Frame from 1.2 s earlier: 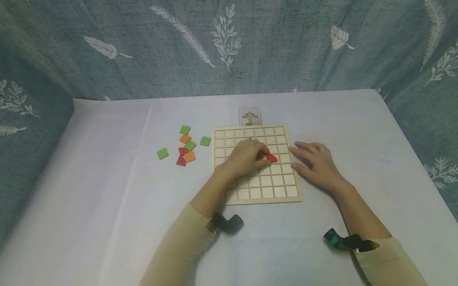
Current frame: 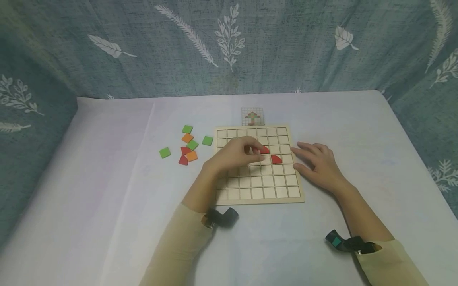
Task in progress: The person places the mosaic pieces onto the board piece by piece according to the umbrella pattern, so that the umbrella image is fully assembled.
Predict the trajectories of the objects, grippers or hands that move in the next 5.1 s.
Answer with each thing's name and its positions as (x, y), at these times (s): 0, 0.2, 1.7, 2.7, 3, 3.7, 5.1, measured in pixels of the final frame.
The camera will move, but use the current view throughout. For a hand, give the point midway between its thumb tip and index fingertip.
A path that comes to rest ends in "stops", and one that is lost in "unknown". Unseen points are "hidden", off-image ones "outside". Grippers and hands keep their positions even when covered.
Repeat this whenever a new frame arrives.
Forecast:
green square tile: (208, 141) (208, 141) (209, 141) (222, 142) (233, 144) (252, 149) (253, 150)
left hand: (257, 154) (247, 149) (201, 141) (214, 144) (226, 145) (245, 149) (225, 141)

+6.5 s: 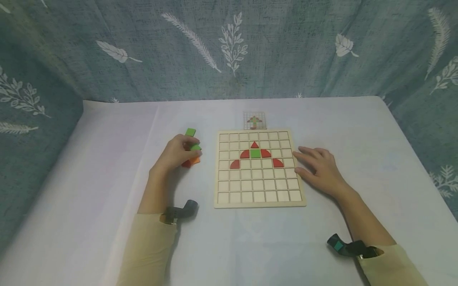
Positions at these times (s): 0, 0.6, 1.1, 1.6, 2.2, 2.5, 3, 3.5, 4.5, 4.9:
green square tile: (195, 149) (202, 145) (212, 145) (228, 146) (248, 150) (259, 158) (264, 163) (268, 163) stops
left hand: (194, 148) (200, 143) (209, 144) (224, 145) (245, 150) (255, 157) (258, 165) (260, 164) (257, 149) (243, 142)

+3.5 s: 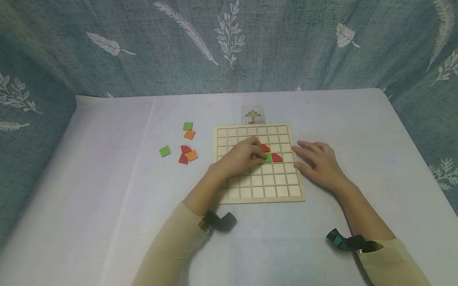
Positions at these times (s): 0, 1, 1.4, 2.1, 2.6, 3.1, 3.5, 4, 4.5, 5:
green square tile: (188, 126) (188, 126) (188, 126) (188, 125) (187, 125) (192, 127) (195, 124) (197, 125) (204, 130) (224, 140)
left hand: (259, 159) (256, 144) (241, 138) (203, 124) (186, 123) (187, 127) (189, 125) (192, 125) (199, 130) (221, 141)

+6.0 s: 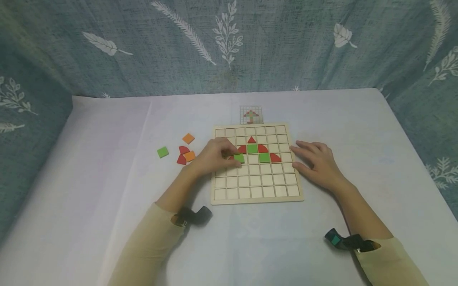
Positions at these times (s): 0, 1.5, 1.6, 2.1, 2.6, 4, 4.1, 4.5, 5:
green square tile: (162, 152) (162, 152) (162, 152) hidden hidden (182, 150) (186, 151) (194, 155) (214, 161)
left hand: (234, 160) (210, 142) (204, 140) (185, 143) (165, 147) (176, 152) (180, 153) (188, 157) (206, 160)

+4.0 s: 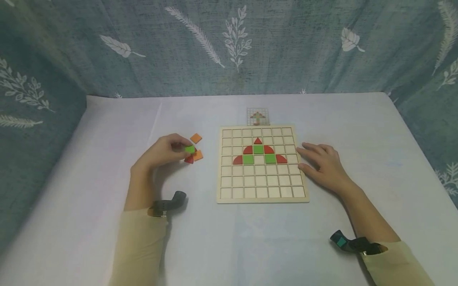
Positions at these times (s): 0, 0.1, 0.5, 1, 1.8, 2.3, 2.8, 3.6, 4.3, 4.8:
green square tile: (190, 149) (194, 150) (201, 154) (221, 160) (254, 164) (258, 169) stops
left hand: (184, 151) (188, 152) (195, 156) (214, 159) (248, 165) (252, 171) (254, 171) (239, 154) (210, 139) (194, 135)

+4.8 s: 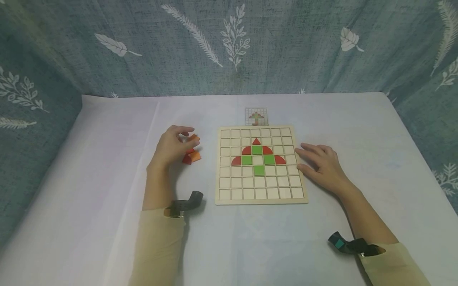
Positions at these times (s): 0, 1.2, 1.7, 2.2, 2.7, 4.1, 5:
orange square tile: (195, 139) (216, 141) (237, 148) (253, 157) (257, 160) stops
left hand: (191, 136) (213, 142) (234, 150) (249, 157) (250, 161) (224, 158) (190, 156)

